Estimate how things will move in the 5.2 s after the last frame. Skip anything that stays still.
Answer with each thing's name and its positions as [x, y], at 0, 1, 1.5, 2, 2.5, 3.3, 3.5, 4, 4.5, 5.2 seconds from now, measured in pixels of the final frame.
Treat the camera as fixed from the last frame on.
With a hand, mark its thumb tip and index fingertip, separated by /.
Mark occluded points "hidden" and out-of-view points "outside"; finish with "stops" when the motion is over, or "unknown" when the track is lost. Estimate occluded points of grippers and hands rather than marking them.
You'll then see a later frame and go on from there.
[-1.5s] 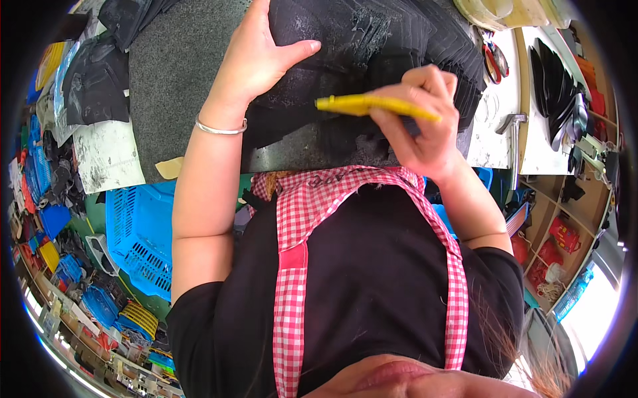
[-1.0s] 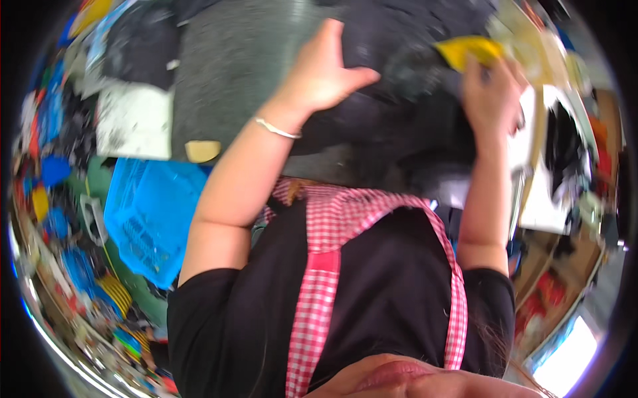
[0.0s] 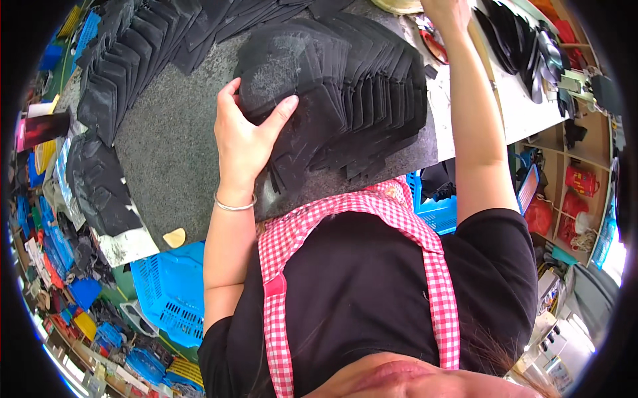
yellow glue brush: outside [343, 31] [364, 163] [325, 22] [354, 19] outside outside hidden hidden [335, 45]
bunch of black shoe pieces: [284, 95] [281, 99] [287, 105] [288, 100] [280, 101] [116, 222] [110, 212] stops
left hand: [292, 102]/[236, 82] [271, 89]/[238, 65] [270, 91]/[237, 66] [273, 91]/[239, 65] [278, 90]/[232, 55] [106, 230]/[109, 228] [95, 235]/[101, 245] [282, 84]/[234, 71] [279, 90]/[231, 67] [271, 88]/[230, 65]
right hand: outside [351, 35]/[353, 29] [372, 157]/[357, 147] [347, 24]/[353, 13] [355, 23]/[372, 18] outside outside outside outside [340, 49]/[340, 36]

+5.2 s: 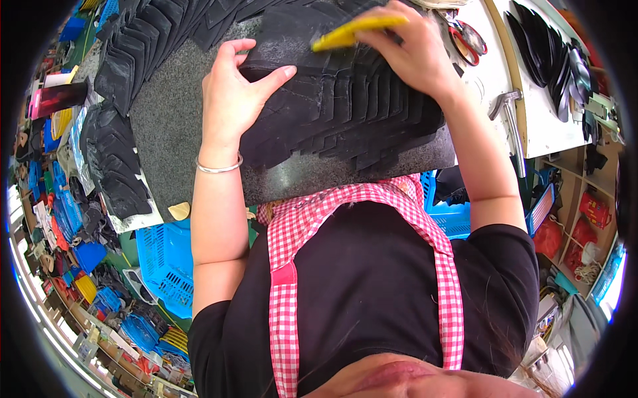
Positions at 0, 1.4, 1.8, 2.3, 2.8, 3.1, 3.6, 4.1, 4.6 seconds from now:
yellow glue brush: [354, 32] [358, 38] [390, 4] [399, 7] outside outside [456, 0] [458, 4] [328, 11]
bunch of black shoe pieces: [297, 78] [298, 76] [308, 77] [268, 75] [118, 217] [121, 200] stops
bunch of black shoe pieces: hidden hidden hidden hidden [299, 76] [299, 76] [309, 71] [263, 72] [270, 70]
left hand: [286, 71]/[246, 46] [291, 71]/[247, 35] [294, 71]/[255, 39] [225, 102]/[214, 71] [114, 220]/[114, 217] [94, 193]/[99, 206] [313, 74]/[260, 40] [244, 57]/[236, 31] [268, 57]/[238, 32]
right hand: [358, 36]/[359, 23] [359, 43]/[373, 34] outside [399, 6]/[407, 3] outside outside outside [463, 1]/outside [350, 3]/[347, 3]

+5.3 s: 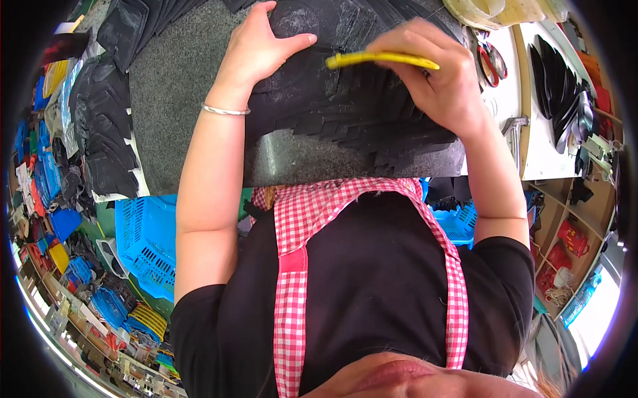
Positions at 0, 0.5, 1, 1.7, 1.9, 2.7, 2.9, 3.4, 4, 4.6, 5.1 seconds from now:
yellow glue brush: [379, 59] [363, 51] [419, 34] [476, 1] [483, 6] [465, 21] [438, 23] [385, 137] [403, 47] [456, 26] [492, 7]
bunch of black shoe pieces: [304, 58] [307, 58] [225, 69] [137, 68] stops
bunch of black shoe pieces: hidden hidden [327, 69] [337, 54] [327, 50] [346, 48] [336, 49] [341, 58] [343, 60] [270, 46] [135, 100]
left hand: [307, 41]/[269, 6] [314, 41]/[279, 10] [186, 46]/[190, 30] [335, 51]/[300, 12] [331, 49]/[297, 18] [361, 37]/[324, 10] [351, 38]/[310, 12] [356, 41]/[307, 12] [353, 43]/[308, 15] [233, 34]/[249, 21] [257, 37]/[210, 19]
right hand: [382, 73]/[370, 61] [371, 55]/[363, 43] [424, 35]/[428, 26] [495, 3]/[499, 6] [497, 7]/[495, 4] [476, 25]/[471, 27] [442, 23]/[439, 19] [405, 120]/[394, 110] [410, 60]/[415, 53] [450, 26]/[462, 27] [507, 10]/[510, 12]

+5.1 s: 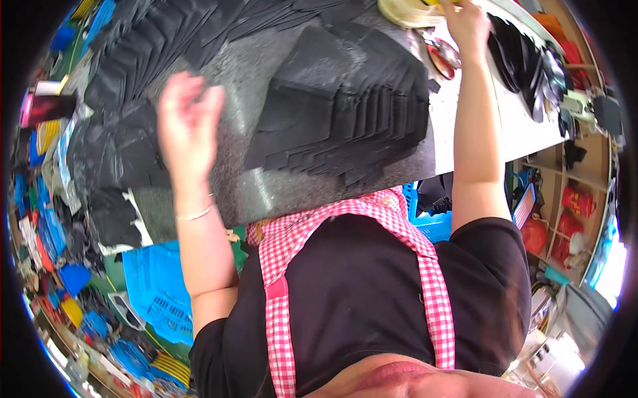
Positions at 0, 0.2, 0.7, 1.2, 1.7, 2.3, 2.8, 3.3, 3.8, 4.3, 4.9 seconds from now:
yellow glue brush: [431, 2] [424, 6] [404, 18] [379, 35] [378, 115] [359, 142] [434, 46] [417, 45] [401, 44] [385, 45] [376, 125]
bunch of black shoe pieces: [304, 92] [307, 90] [299, 88] [307, 91] [309, 89] [316, 91] [159, 154] [142, 188] stops
left hand: [216, 92]/[177, 80] [309, 78]/[263, 53] [298, 66]/[282, 47] [304, 71]/[273, 50] [308, 72]/[272, 50] [315, 72]/[287, 52] [133, 166]/[141, 143] [205, 111]/[173, 100] [318, 84]/[286, 62] [313, 80]/[281, 63] [314, 83]/[279, 63]
right hand: outside/[449, 1] outside [444, 7]/[441, 3] [391, 38]/[397, 32] [378, 136]/[363, 121] [377, 120]/[366, 111] [436, 50]/[441, 43] outside [444, 3]/outside [400, 37]/[398, 41] [386, 127]/[380, 119]

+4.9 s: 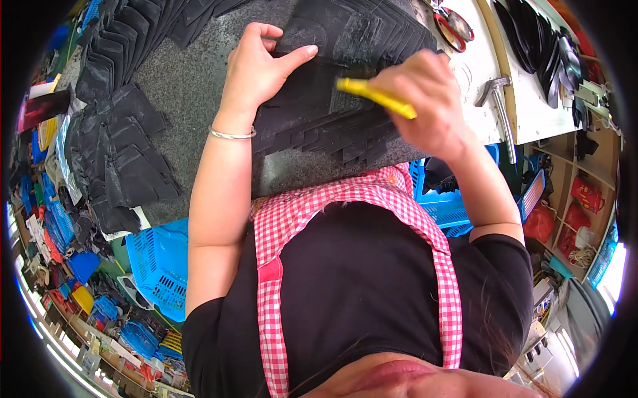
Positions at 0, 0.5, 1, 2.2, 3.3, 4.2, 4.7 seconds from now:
yellow glue brush: [377, 97] [367, 57] [422, 8] hidden [387, 42] [439, 13] outside
bunch of black shoe pieces: [309, 65] [312, 64] [196, 100] [138, 192] [138, 192] hidden hidden
bunch of black shoe pieces: hidden hidden hidden [324, 64] [325, 64] [245, 50] [91, 145]
left hand: [310, 54]/[272, 34] [310, 53]/[275, 35] [178, 131]/[176, 109] [333, 49]/[286, 29] [335, 51]/[289, 27] [204, 55]/[214, 44] [65, 137]/[53, 176]
right hand: [388, 98]/[381, 89] [379, 45]/[381, 31] [422, 11]/[429, 4] outside [397, 58]/[402, 49] [440, 13]/[448, 14] outside

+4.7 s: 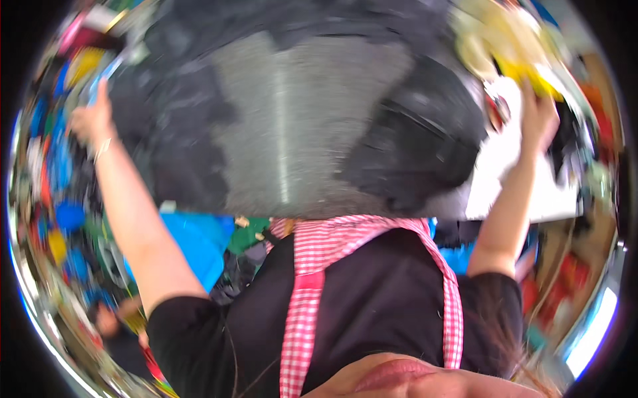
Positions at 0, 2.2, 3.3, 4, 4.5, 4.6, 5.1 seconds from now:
yellow glue brush: [526, 75] [485, 106] [472, 105] [503, 109] [532, 125] [533, 129] [533, 112]
bunch of black shoe pieces: [409, 114] [398, 116] [390, 114] [391, 118] [134, 135] [115, 140] [137, 141]
left hand: [105, 84]/[78, 118] [403, 107]/[371, 74] [384, 100]/[366, 66] [385, 101]/[364, 64] [94, 127]/[103, 116] [85, 134]/[90, 139] [416, 123]/[381, 76]
right hand: [520, 75]/[528, 76] [485, 114]/[491, 110] [475, 110]/[484, 115] [503, 118]/[508, 125] [532, 130]/[532, 127] [532, 131]/[533, 129] [535, 112]/[536, 107]

